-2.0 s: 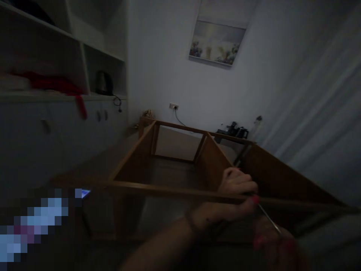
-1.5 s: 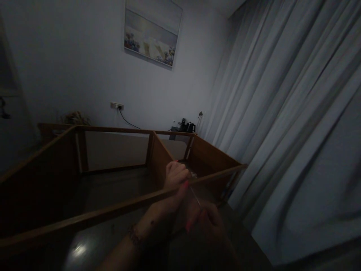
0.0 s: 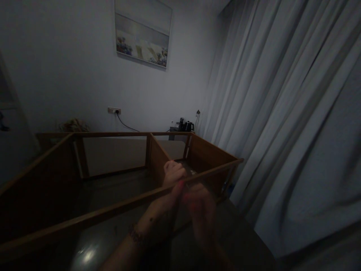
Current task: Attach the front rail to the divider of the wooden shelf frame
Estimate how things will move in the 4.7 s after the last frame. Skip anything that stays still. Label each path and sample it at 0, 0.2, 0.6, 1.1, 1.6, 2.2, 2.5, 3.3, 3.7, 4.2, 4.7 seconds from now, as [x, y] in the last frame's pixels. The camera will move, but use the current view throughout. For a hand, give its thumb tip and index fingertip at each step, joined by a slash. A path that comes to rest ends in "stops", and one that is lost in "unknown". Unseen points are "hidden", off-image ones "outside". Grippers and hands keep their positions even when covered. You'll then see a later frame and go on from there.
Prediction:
wooden shelf frame: [157, 167] [158, 167] [157, 168] [158, 167] [158, 182] stops
left hand: [185, 181]/[190, 184] [181, 181]/[185, 184] [187, 197]/[192, 188] [183, 178]/[182, 184] [188, 192]/[179, 166] outside/[129, 250] outside/[102, 265] [99, 264]/[100, 258] [127, 225]/[121, 217] [128, 234]/[125, 239] outside
right hand: [193, 205]/[187, 201] [193, 202]/[186, 200] [200, 200]/[189, 203] [228, 215]/[211, 217] [199, 200]/[198, 198] [179, 210]/[175, 205] unknown

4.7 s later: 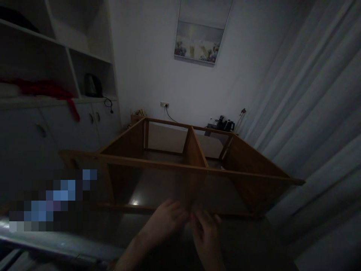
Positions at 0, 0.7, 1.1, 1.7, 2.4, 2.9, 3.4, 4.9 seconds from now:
wooden shelf frame: [192, 162] [189, 163] [189, 165] [191, 177] [193, 191] [195, 191] [195, 194] [195, 190]
left hand: [186, 220]/[185, 221] [176, 219]/[178, 202] [177, 218]/[178, 206] [178, 239]/[175, 230] [176, 267]/[174, 249] [180, 267]/[180, 251] outside [169, 265]/outside
right hand: [192, 217]/[189, 221] [212, 212]/[208, 210] [205, 208]/[202, 210] [204, 229]/[200, 230] [209, 265]/[203, 258] outside/[207, 265] outside [213, 263]/[208, 251]

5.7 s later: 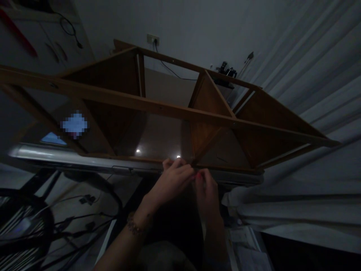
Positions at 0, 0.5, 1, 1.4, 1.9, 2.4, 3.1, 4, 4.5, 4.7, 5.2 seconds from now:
wooden shelf frame: [206, 117] [207, 118] [207, 115] [206, 115] [207, 115] [206, 117] [203, 115] [195, 115] [197, 114] stops
small metal screw: hidden hidden [216, 159] [206, 161] [201, 162] hidden hidden hidden hidden hidden hidden
left hand: [193, 178]/[193, 179] [192, 178]/[191, 178] [189, 165]/[185, 151] [190, 166]/[192, 154] [191, 166]/[194, 157] [192, 167]/[193, 159] [190, 154]/[186, 161] [187, 157]/[183, 162] stops
right hand: [198, 176]/[194, 179] [198, 175]/[194, 174] [221, 165]/[214, 161] [212, 162]/[207, 159] [207, 159]/[202, 162] [207, 164]/[201, 163] [198, 173]/[198, 176] [197, 170]/[194, 175] [194, 169]/[191, 172] stops

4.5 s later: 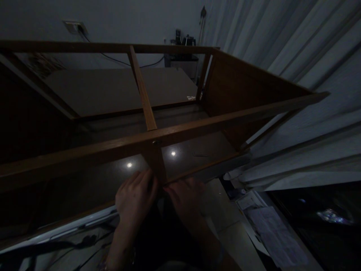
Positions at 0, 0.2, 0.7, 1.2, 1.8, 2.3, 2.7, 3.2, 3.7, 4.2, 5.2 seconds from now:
left hand: [154, 177]/[151, 184] [154, 177]/[151, 184] [154, 177]/[151, 184] [154, 177]/[152, 182] [154, 177]/[153, 179] [155, 177]/[152, 183] [155, 177]/[152, 182] [155, 177]/[152, 183] [155, 177]/[153, 182] [155, 177]/[153, 182] [152, 181]/[148, 193]

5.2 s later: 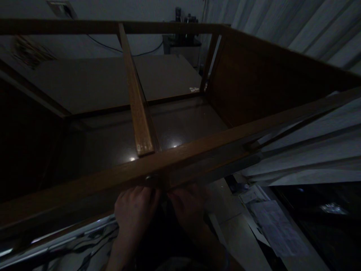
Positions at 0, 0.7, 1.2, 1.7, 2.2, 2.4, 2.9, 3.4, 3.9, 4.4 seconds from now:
wooden shelf frame: [142, 119] [142, 127] [154, 121] [148, 120] [144, 124] [143, 124] [142, 118] stops
left hand: [154, 186]/[149, 198] [150, 193]/[152, 187] [153, 187]/[154, 182] [158, 180]/[156, 179] [158, 180]/[153, 186] [157, 179]/[152, 185] [155, 180]/[155, 179] [155, 181]/[155, 180] [159, 180]/[158, 179] [158, 180]/[158, 179]

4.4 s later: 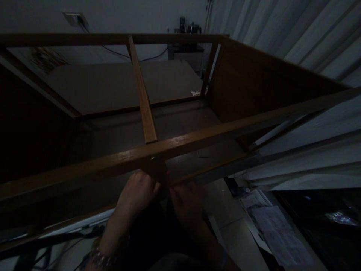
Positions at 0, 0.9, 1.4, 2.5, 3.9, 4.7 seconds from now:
left hand: [159, 177]/[159, 177] [160, 177]/[159, 176] [160, 176]/[160, 176] [161, 176]/[160, 176] [167, 182]/[166, 176] [170, 183]/[167, 177]

